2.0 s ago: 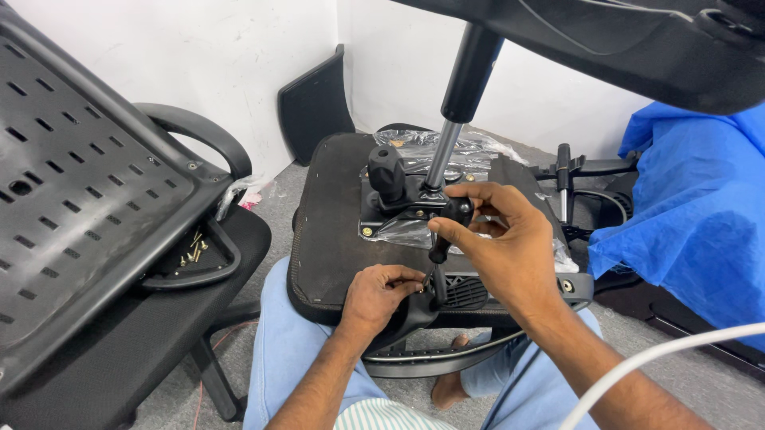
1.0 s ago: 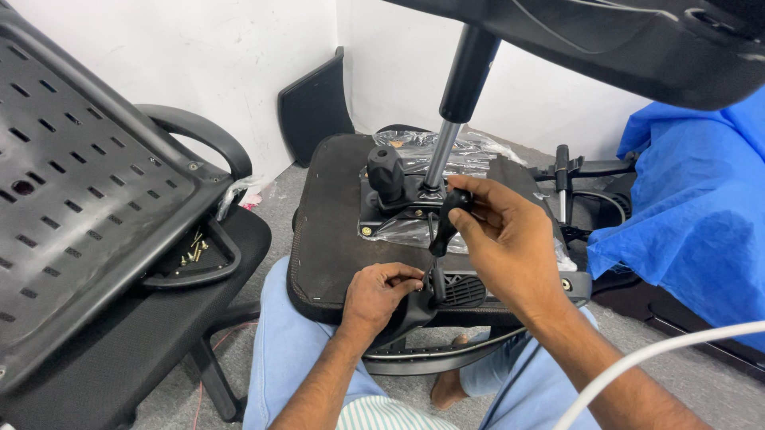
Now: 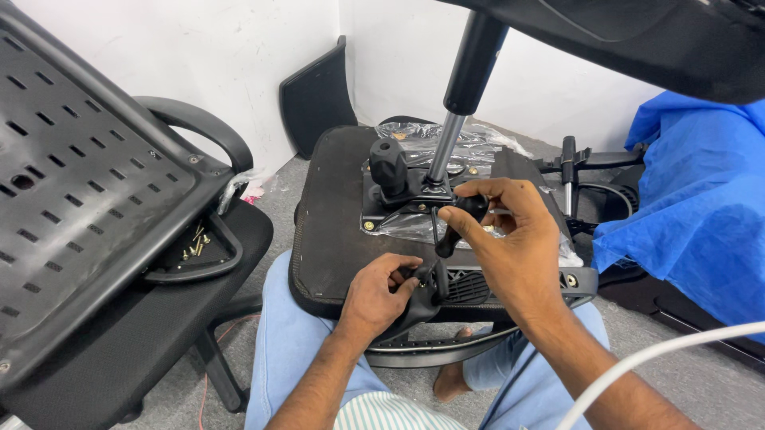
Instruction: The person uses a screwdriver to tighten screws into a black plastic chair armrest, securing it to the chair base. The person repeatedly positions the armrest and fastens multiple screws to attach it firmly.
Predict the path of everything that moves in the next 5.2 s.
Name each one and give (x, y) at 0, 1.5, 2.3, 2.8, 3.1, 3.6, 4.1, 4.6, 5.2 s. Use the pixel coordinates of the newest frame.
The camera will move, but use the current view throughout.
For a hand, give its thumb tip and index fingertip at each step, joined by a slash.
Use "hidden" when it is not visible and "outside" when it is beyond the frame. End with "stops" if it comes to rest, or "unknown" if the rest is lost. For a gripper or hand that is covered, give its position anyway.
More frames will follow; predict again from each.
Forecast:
left hand: (416, 283)/(418, 262) (420, 269)/(416, 268) stops

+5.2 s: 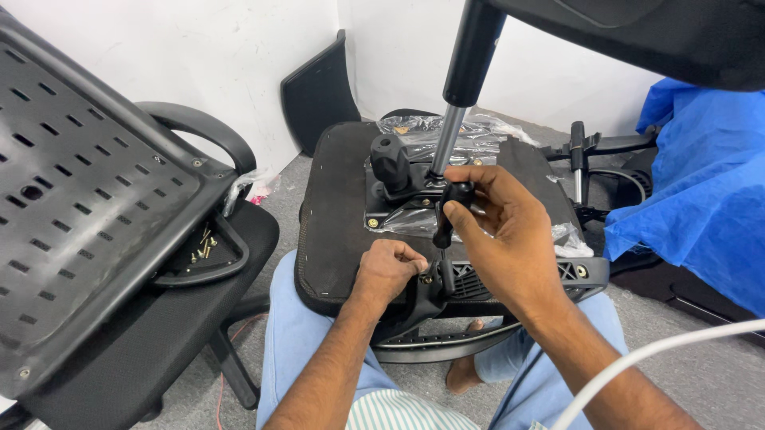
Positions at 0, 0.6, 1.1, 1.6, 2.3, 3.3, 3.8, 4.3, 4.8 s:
left hand: (424, 264)/(421, 265) (424, 264)/(420, 265) (423, 264)/(420, 264) (422, 265)/(417, 265) (422, 263)/(417, 264) (423, 263)/(418, 264) (423, 263)/(419, 264) (422, 264)/(419, 263) (428, 286)/(428, 271)
right hand: (447, 211)/(449, 178) (456, 210)/(452, 179) (451, 215)/(457, 177) (453, 220)/(455, 182) (454, 220)/(459, 180) (455, 210)/(461, 176) (443, 215)/(453, 179) (447, 213)/(463, 172) (451, 204)/(471, 168)

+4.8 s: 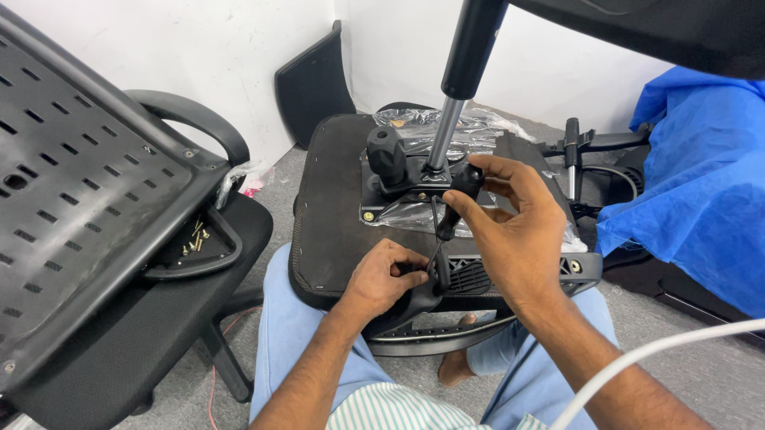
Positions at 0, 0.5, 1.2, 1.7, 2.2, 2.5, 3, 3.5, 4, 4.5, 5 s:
black-handled screwdriver: (453, 214) (450, 212) (442, 221) (439, 225) (445, 218) (445, 220) (450, 217) (449, 214) (452, 218) (452, 217) (438, 218)
right hand: (451, 198)/(472, 161) (445, 199)/(466, 161) (428, 207)/(446, 172) (428, 213)/(440, 179) (451, 206)/(454, 169) (440, 208)/(455, 174) (436, 204)/(459, 166) (451, 202)/(456, 156) (442, 203)/(461, 168) (437, 202)/(461, 173) (432, 209)/(437, 173)

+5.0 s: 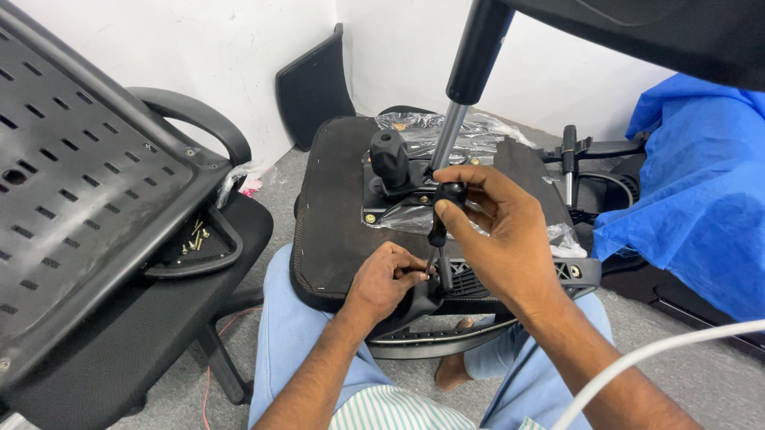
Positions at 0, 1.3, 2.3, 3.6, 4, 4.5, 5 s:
right hand: (437, 212)/(442, 177) (439, 202)/(440, 167) (442, 204)/(441, 160) (446, 206)/(450, 159) (437, 211)/(459, 176) (439, 211)/(461, 171) (461, 210)/(464, 169)

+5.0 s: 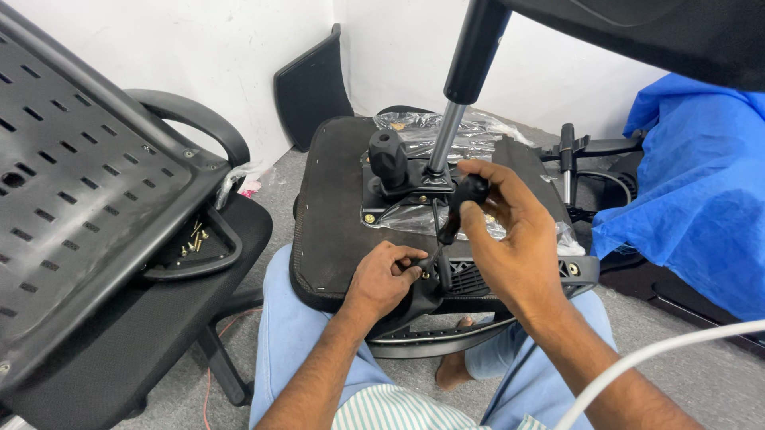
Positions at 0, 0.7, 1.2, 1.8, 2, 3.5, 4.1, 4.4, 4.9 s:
black-handled screwdriver: (455, 219) (445, 220) (445, 218) (445, 220) (450, 222) (442, 214) stops
right hand: (460, 207)/(462, 167) (433, 211)/(448, 170) (440, 205)/(446, 168) (435, 209)/(448, 173) (432, 212)/(456, 178) (443, 208)/(447, 157) (433, 211)/(437, 167) (425, 215)/(443, 172) (436, 213)/(438, 157)

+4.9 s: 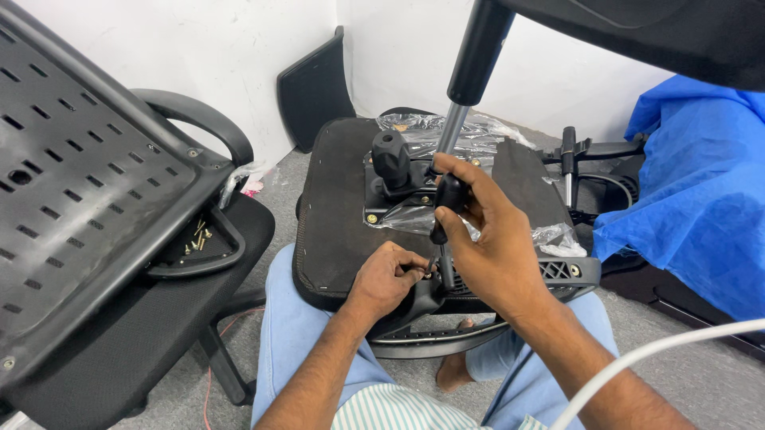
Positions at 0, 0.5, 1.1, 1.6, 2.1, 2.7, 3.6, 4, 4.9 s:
right hand: (437, 214)/(439, 159) (434, 213)/(447, 170) (420, 217)/(446, 177) (425, 218)/(422, 170) (446, 207)/(454, 155) (426, 214)/(457, 168) (412, 214)/(439, 172) (415, 213)/(443, 174) (424, 203)/(445, 166)

